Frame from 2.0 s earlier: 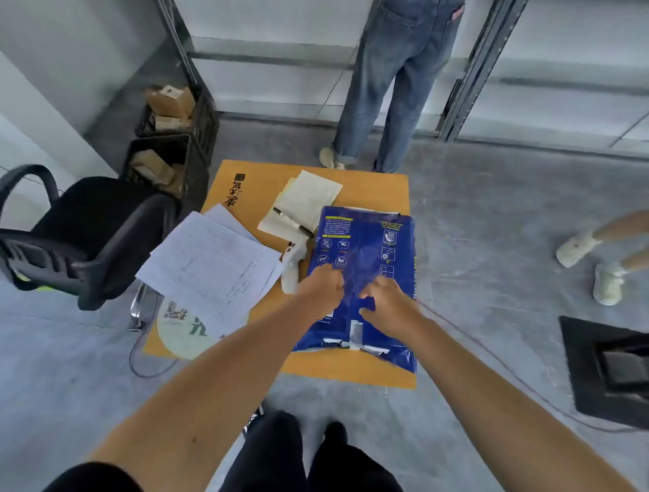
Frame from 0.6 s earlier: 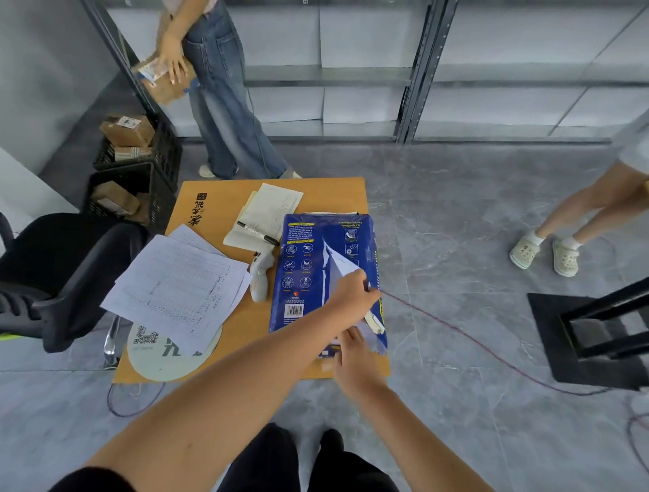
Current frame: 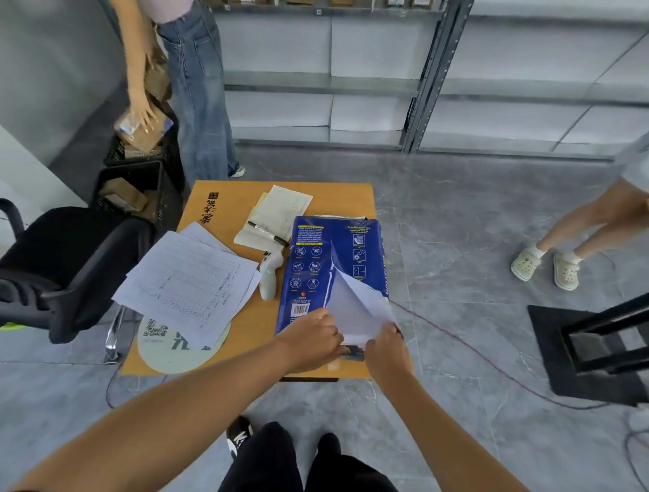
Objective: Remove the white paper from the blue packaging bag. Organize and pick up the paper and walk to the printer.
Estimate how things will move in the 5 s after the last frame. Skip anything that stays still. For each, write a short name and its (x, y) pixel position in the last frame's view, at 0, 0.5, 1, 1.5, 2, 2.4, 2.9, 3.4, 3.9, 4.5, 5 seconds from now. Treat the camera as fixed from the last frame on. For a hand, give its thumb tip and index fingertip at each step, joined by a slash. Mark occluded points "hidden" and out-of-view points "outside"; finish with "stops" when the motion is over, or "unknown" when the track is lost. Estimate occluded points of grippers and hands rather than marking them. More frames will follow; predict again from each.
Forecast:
blue paper packaging bag: (333, 284) (335, 280) (338, 278) (337, 277) (335, 264) stops
stack of white paper: (348, 312) (348, 312) (348, 312) (332, 305) (333, 302) (333, 304) (333, 312) (331, 320) (333, 321) (330, 338) (331, 329)
left hand: (331, 350)/(319, 344) (289, 329)/(287, 319) (284, 329)/(285, 341) (281, 333)/(287, 337) (291, 324)/(289, 326) (295, 329)/(292, 327) (272, 326)/(280, 339) (291, 337)/(288, 341) (307, 325)/(307, 333) (305, 396)/(316, 377) (287, 361)/(298, 350)
right hand: (378, 342)/(384, 330) (396, 333)/(391, 340) (387, 339)/(384, 334) (383, 323)/(384, 323) (388, 321)/(389, 328) (375, 327)/(384, 329) (382, 343)/(388, 340) (380, 331)/(379, 337) (371, 326)/(368, 332) (363, 364)/(359, 357) (358, 345)/(358, 337)

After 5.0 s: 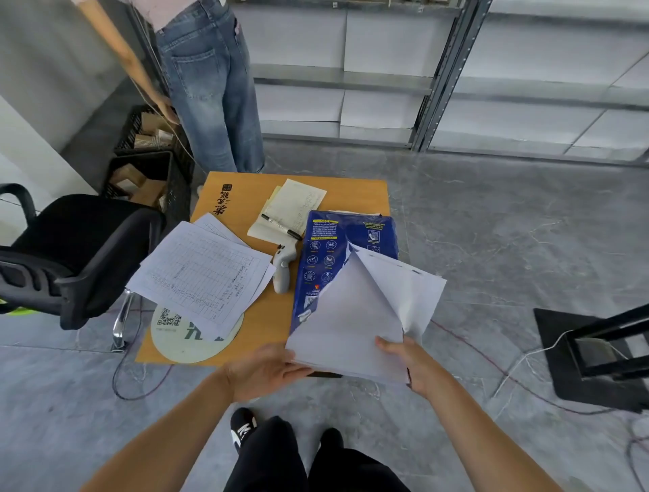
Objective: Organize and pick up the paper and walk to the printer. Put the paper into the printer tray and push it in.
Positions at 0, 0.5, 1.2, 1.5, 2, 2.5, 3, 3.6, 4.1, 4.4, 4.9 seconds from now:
stack of white paper: (350, 324) (352, 339) (315, 416) outside hidden hidden hidden hidden hidden hidden hidden
left hand: (303, 354)/(312, 344) (324, 333)/(321, 324) (281, 412)/(293, 394) (263, 478)/(287, 413) unknown
right hand: (373, 341)/(371, 333) (380, 324)/(378, 329) (364, 428)/(365, 422) outside unknown

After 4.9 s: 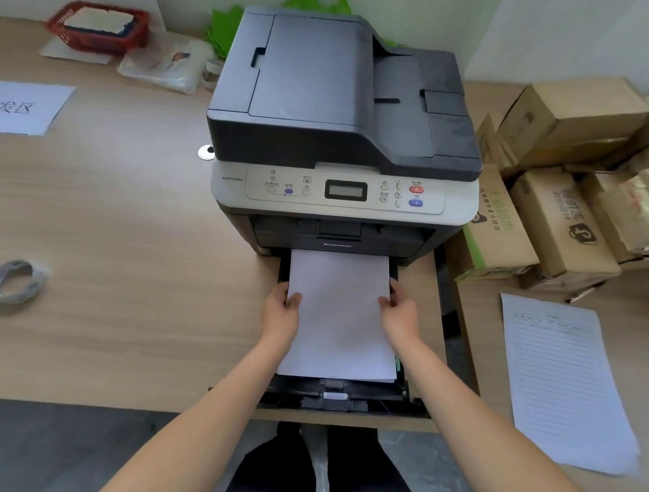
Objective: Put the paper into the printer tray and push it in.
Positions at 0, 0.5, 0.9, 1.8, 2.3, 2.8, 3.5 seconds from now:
stack of white paper: (339, 313) (332, 319) (324, 329) (324, 329) (324, 329) (324, 329) hidden
black printer paper tray: (338, 335) (338, 335) (338, 335) (338, 335) (338, 335) (339, 296) (338, 265)
left hand: (296, 294)/(295, 286) (314, 349)/(293, 288) (284, 343)/(277, 319) (275, 353)/(272, 329) (291, 439)/(289, 449) (292, 365)/(300, 377) (291, 275)/(306, 274)
right hand: (384, 302)/(389, 286) (348, 355)/(381, 295) (377, 345)/(401, 317) (386, 358)/(389, 352) (393, 383)/(383, 399) (381, 389)/(381, 370) (405, 294)/(388, 274)

